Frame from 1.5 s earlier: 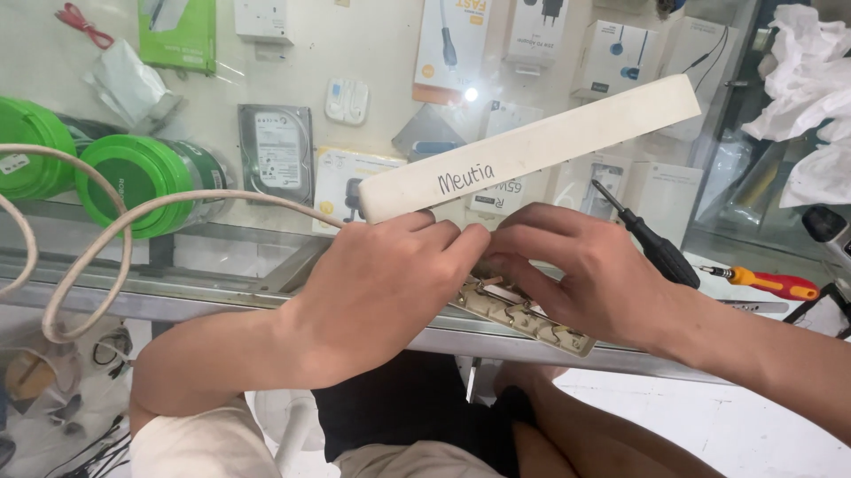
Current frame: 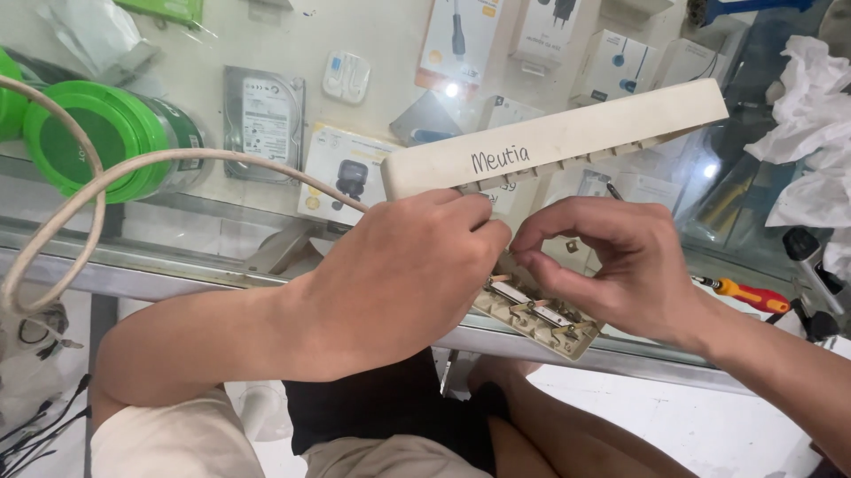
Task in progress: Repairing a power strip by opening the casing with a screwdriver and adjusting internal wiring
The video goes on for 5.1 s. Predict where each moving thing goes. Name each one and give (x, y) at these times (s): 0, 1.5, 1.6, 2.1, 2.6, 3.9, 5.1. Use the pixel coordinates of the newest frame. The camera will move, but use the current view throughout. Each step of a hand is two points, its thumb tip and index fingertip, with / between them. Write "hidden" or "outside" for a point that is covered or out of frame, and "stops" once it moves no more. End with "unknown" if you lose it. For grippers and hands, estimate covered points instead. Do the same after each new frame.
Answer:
opened power strip base with wiring: (519, 295) (510, 297) (511, 297) (515, 294) (541, 302) (531, 295) (540, 290)
power strip cover labeled Meutia: (556, 141) (552, 136) (553, 135) (556, 137) (564, 147) (566, 149) (578, 149)
left hand: (487, 249)/(469, 263) (442, 235)/(479, 255) (434, 235)/(479, 250) (463, 225)/(502, 240) (526, 235)/(501, 253) (517, 199)/(478, 251) (551, 221)/(489, 254)
right hand: (529, 251)/(522, 251) (511, 270)/(505, 251) (507, 267)/(504, 251) (524, 260)/(520, 242) (535, 243)/(531, 238) (525, 238)/(537, 230) (533, 251)/(525, 245)

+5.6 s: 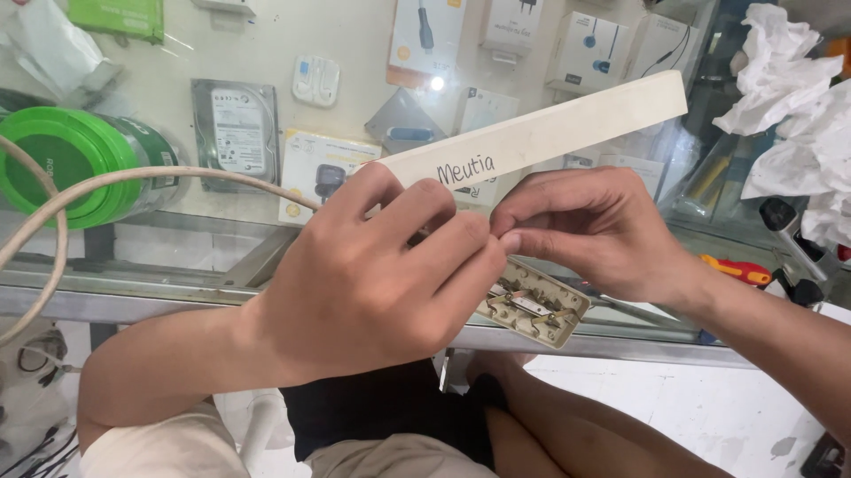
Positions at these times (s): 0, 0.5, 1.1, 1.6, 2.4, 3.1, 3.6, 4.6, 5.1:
opened power strip base with wiring: (511, 287) (521, 289) (519, 291) (514, 289) (504, 288) (500, 288) (497, 291) (487, 294) (483, 292)
left hand: (509, 215)/(457, 255) (517, 230)/(462, 276) (514, 230)/(469, 264) (524, 222)/(474, 249) (486, 196)/(467, 243) (482, 196)/(463, 237) (492, 210)/(462, 247) (467, 201)/(452, 248) (450, 198)/(461, 235)
right hand: (502, 245)/(495, 239) (502, 245)/(497, 242) (511, 252)/(502, 251) (515, 247)/(511, 242) (511, 256)/(520, 235) (513, 258)/(500, 240) (505, 268)/(498, 251) (501, 260)/(490, 255) (502, 269)/(476, 258)

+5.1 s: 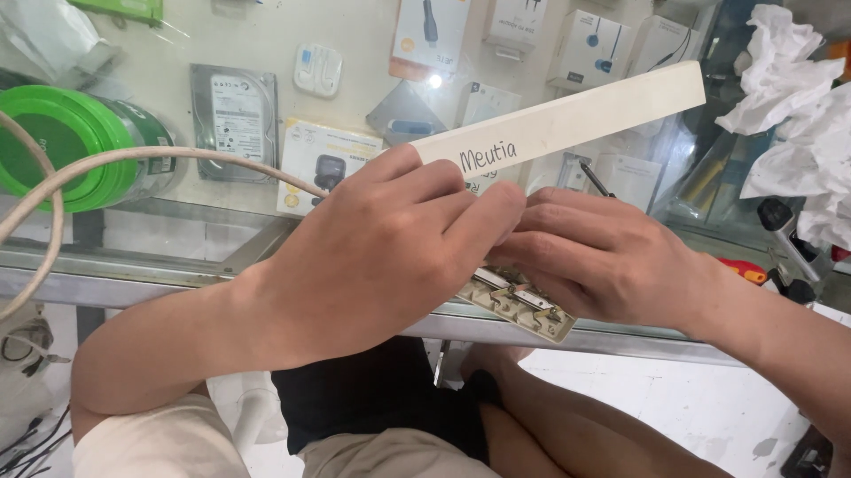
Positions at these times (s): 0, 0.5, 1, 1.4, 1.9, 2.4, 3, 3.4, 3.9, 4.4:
opened power strip base with wiring: (495, 283) (497, 282) (503, 285) (500, 285) (498, 284) (495, 278) (483, 283) (479, 288) stops
power strip cover labeled Meutia: (540, 129) (541, 128) (542, 128) (541, 126) (542, 129) (543, 127) (530, 130) (526, 132) (520, 134) (513, 138)
left hand: (465, 187)/(475, 225) (479, 182)/(467, 232) (476, 183)/(470, 232) (467, 180)/(466, 233) (454, 194)/(440, 239) (429, 186)/(418, 249) (424, 184)/(420, 227) (426, 192)/(416, 222) (425, 189)/(412, 228) (426, 192)/(406, 238)
right hand: (514, 260)/(487, 249) (513, 252)/(502, 249) (511, 255)/(503, 247) (503, 239)/(506, 239) (494, 239)/(485, 238) (484, 240)/(481, 235) (473, 234)/(486, 242) (463, 240)/(489, 249) (468, 233)/(490, 242) (473, 233)/(479, 238)

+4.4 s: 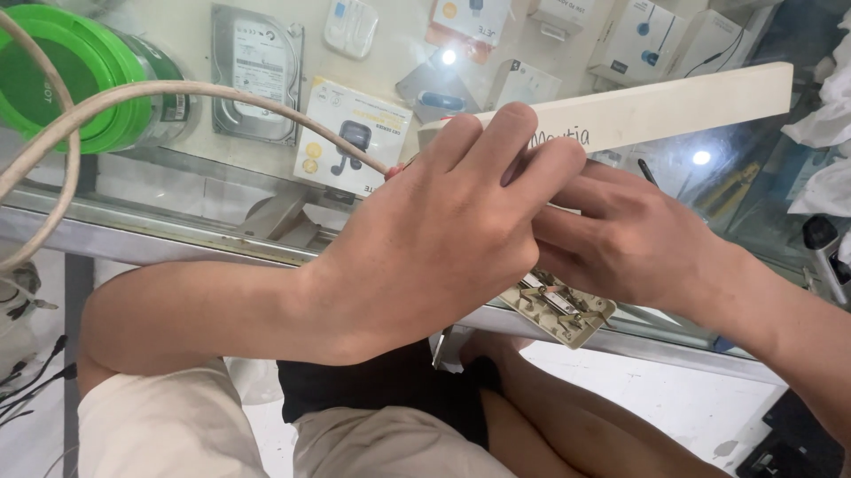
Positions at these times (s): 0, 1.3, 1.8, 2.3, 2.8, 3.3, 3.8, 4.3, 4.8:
opened power strip base with wiring: (535, 285) (533, 281) (534, 282) (533, 283) (539, 275) (554, 265) (539, 274) (528, 281) (525, 282)
power strip cover labeled Meutia: (609, 119) (608, 114) (613, 115) (611, 118) (630, 115) (635, 114) (625, 117) (610, 120) (610, 120)
black screwdriver: (648, 174) (648, 174) (648, 174) (648, 174) (648, 174) (648, 174) (694, 252) (648, 254) (633, 249)
left hand: (499, 169)/(463, 218) (497, 172)/(463, 223) (492, 166)/(460, 224) (495, 165)/(461, 215) (505, 165)/(476, 207) (495, 161)/(486, 187) (494, 169)/(470, 203) (487, 182)/(461, 217) (479, 176)/(449, 221)
right hand: (526, 219)/(530, 225) (517, 226)/(524, 219) (518, 234)/(513, 214) (520, 237)/(513, 209) (523, 237)/(524, 199) (689, 267)/(732, 232) (697, 278)/(681, 229) (635, 268)/(590, 236) (618, 259)/(577, 232)

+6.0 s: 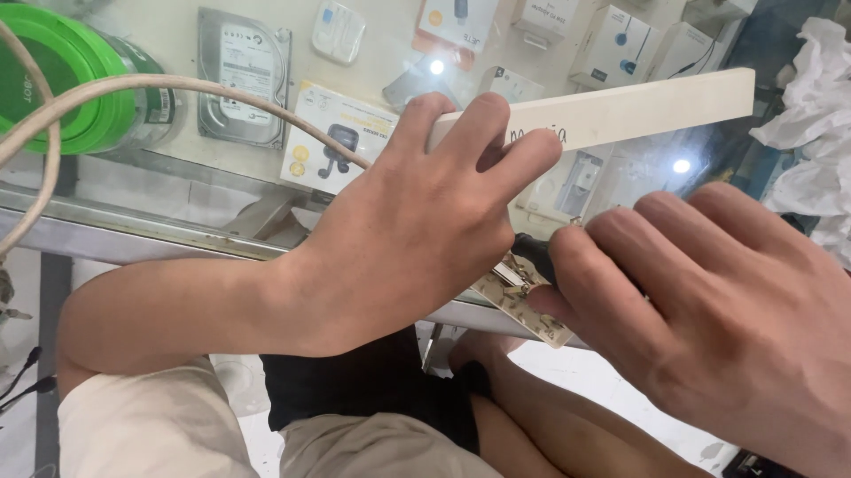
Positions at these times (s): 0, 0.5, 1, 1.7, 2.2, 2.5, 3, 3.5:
opened power strip base with wiring: (508, 275) (499, 279) (506, 277) (510, 274) (517, 270) (530, 262) (556, 263) (556, 260)
power strip cover labeled Meutia: (590, 117) (589, 117) (591, 118) (593, 116) (596, 112) (605, 107) (620, 105) (614, 107)
black screwdriver: (537, 252) (566, 272) (536, 244) (565, 249) (696, 259) (665, 254) (662, 240) hidden
left hand: (475, 164)/(443, 209) (475, 161)/(444, 211) (478, 162)/(447, 214) (482, 161)/(449, 203) (474, 164)/(451, 199) (485, 172)/(460, 218) (522, 184)/(492, 222) (521, 194)/(492, 222)
right hand: (528, 283)/(596, 266) (529, 297)/(534, 268) (530, 255)/(617, 263) (575, 273)/(590, 236) (715, 276)/(710, 242) (687, 271)/(677, 242) (653, 267)/(680, 224) (612, 229)/(630, 218)

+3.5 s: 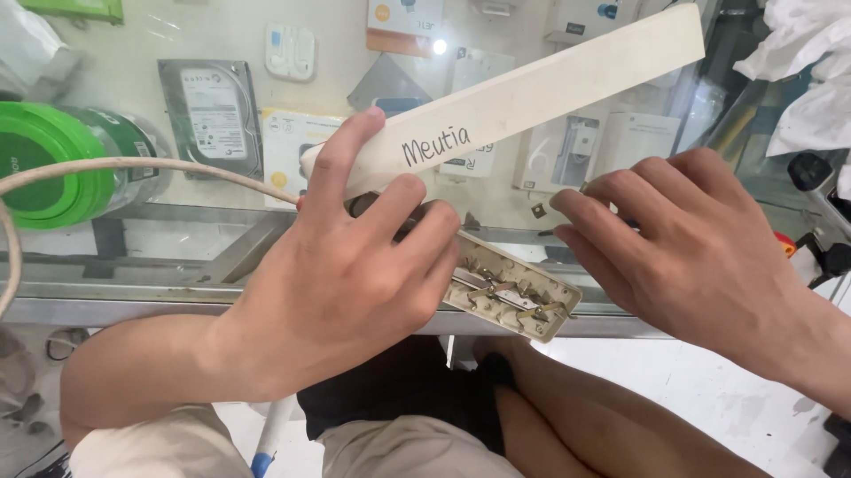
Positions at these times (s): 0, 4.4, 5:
opened power strip base with wiring: (476, 276) (377, 315) (419, 334)
black screwdriver: hidden (428, 284) (503, 290)
right hand: (561, 221)/(576, 207) (424, 308)/(456, 268) (457, 336)/(422, 297)

